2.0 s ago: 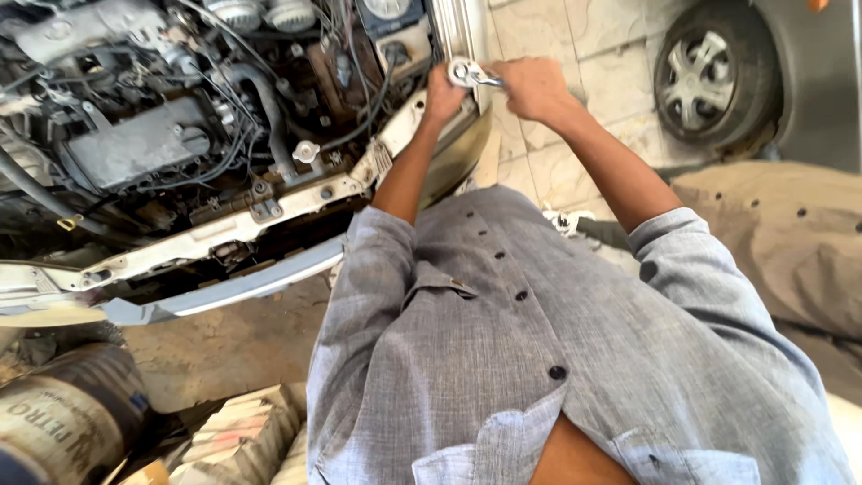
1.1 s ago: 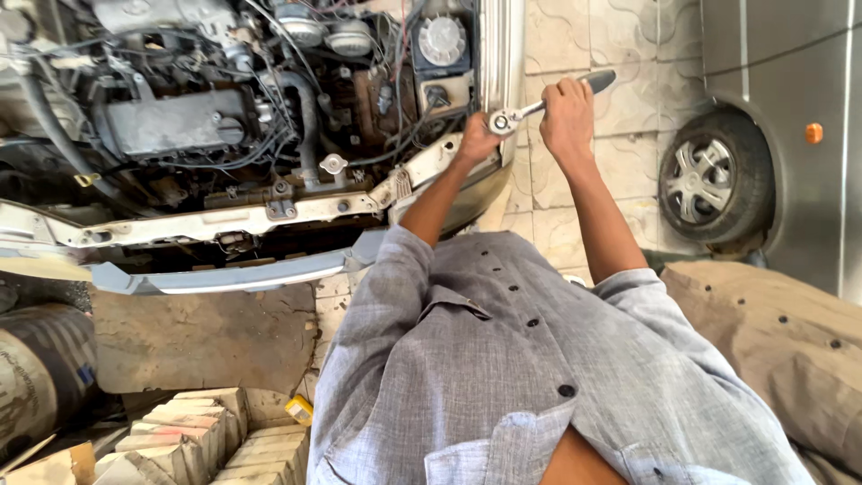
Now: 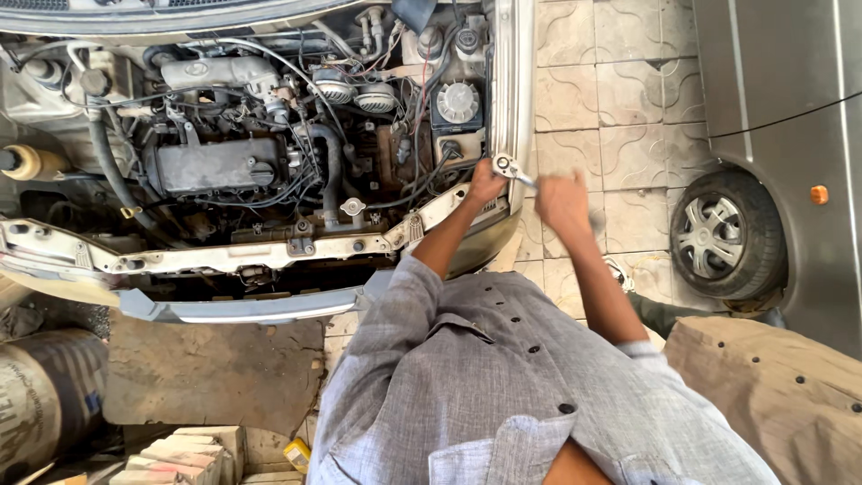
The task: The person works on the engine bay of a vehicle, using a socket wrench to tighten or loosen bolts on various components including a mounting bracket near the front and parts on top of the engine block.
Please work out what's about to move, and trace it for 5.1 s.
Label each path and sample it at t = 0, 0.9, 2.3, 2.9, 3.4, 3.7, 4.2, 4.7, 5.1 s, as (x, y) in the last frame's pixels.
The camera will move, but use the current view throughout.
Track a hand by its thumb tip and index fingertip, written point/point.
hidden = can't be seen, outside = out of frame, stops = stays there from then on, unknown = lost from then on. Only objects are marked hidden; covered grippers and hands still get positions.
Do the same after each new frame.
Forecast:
chrome ratchet socket wrench with black grip: (531, 183) (515, 216) (416, 240) (416, 260) (417, 265) (419, 266) (421, 269) stops
left hand: (516, 172)/(512, 166) (511, 181)/(507, 174) (379, 258)/(375, 258) (380, 273)/(374, 273) (380, 276)/(376, 276) (383, 276)/(376, 278) (383, 279)/(381, 278) stops
right hand: (543, 189)/(541, 191) (513, 226)/(523, 223) (493, 171)/(496, 167) (491, 174)/(506, 177) (499, 168)/(503, 159) (503, 172)/(504, 172) (493, 167)/(503, 179) (489, 167)/(496, 166) (493, 170)/(502, 179)

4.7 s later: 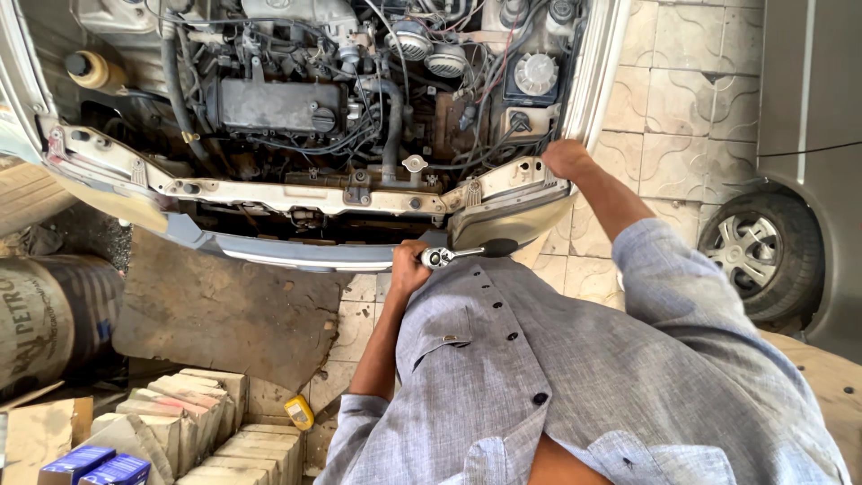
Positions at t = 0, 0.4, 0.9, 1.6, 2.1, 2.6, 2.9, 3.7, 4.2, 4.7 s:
left hand: (433, 255)/(424, 257) (435, 255)/(428, 256) (436, 253)/(427, 254) (437, 254)/(429, 254) (437, 251)/(429, 250) (437, 251)/(432, 250) (439, 252)/(431, 252) (437, 253)/(437, 245) (431, 251)/(429, 247) (431, 248)/(428, 243)
right hand: (547, 161)/(553, 161) (550, 164)/(558, 175) (544, 160)/(548, 161) (550, 166)/(549, 165) (552, 167)/(558, 176) (545, 160)/(554, 154) (548, 165)/(554, 178) (459, 197)/(466, 186) (478, 189)/(483, 186) (484, 188)/(488, 193)

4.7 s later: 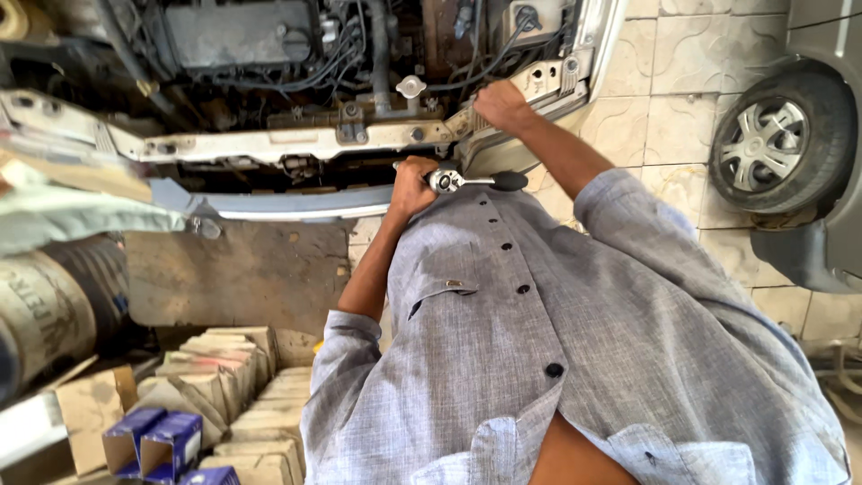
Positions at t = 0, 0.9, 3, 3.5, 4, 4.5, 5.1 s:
chrome ratchet socket wrench with black grip: (478, 181) (476, 179) (508, 148) (503, 161) (518, 148) (524, 130) (512, 78)
left hand: (438, 181)/(434, 176) (433, 182)/(426, 179) (473, 120)/(472, 114) (482, 120)/(488, 109) (504, 119)/(489, 123) (492, 109)/(497, 103) (491, 110)/(485, 101)
right hand: (488, 107)/(492, 112) (490, 105)/(502, 105) (502, 179)/(517, 165) (509, 187)/(521, 174) (537, 166)/(539, 156) (545, 142)/(545, 132) (546, 70)/(548, 41)

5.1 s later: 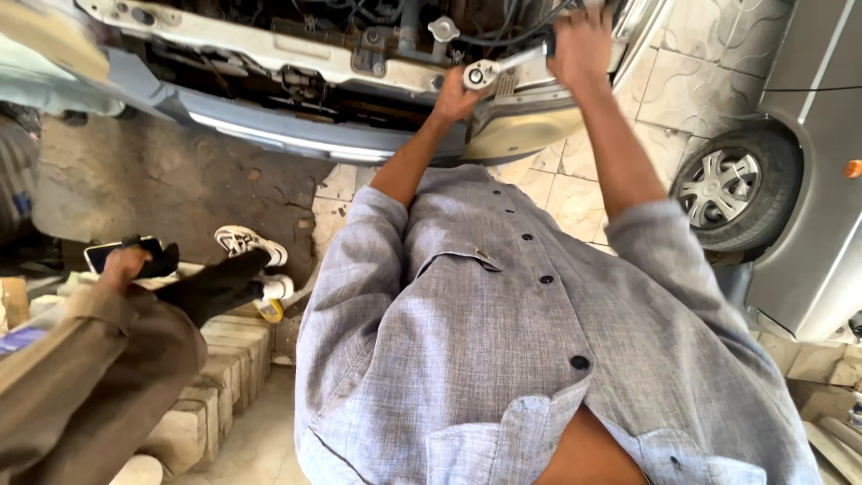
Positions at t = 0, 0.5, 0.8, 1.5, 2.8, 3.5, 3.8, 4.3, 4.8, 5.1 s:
chrome ratchet socket wrench with black grip: (521, 57) (512, 124) (535, 70) (535, 101) (529, 88) (511, 129) (542, 76) (511, 129) (527, 97) (495, 140)
left hand: (493, 85)/(489, 75) (497, 92)/(492, 87) (499, 92)/(497, 86) (501, 93)/(496, 83) (496, 90)/(489, 78) (508, 92)/(495, 95) (507, 87)/(505, 73) (508, 86)/(497, 88) (499, 96)/(494, 86) (497, 94)/(490, 93)
right hand: (556, 56)/(565, 26) (528, 170)/(532, 133) (573, 78)/(576, 51) (559, 121)/(565, 100) (566, 97)/(559, 84) (525, 166)/(535, 147) (572, 90)/(566, 68) (522, 165)/(527, 142) (550, 119)/(539, 97) (499, 174)/(504, 146)

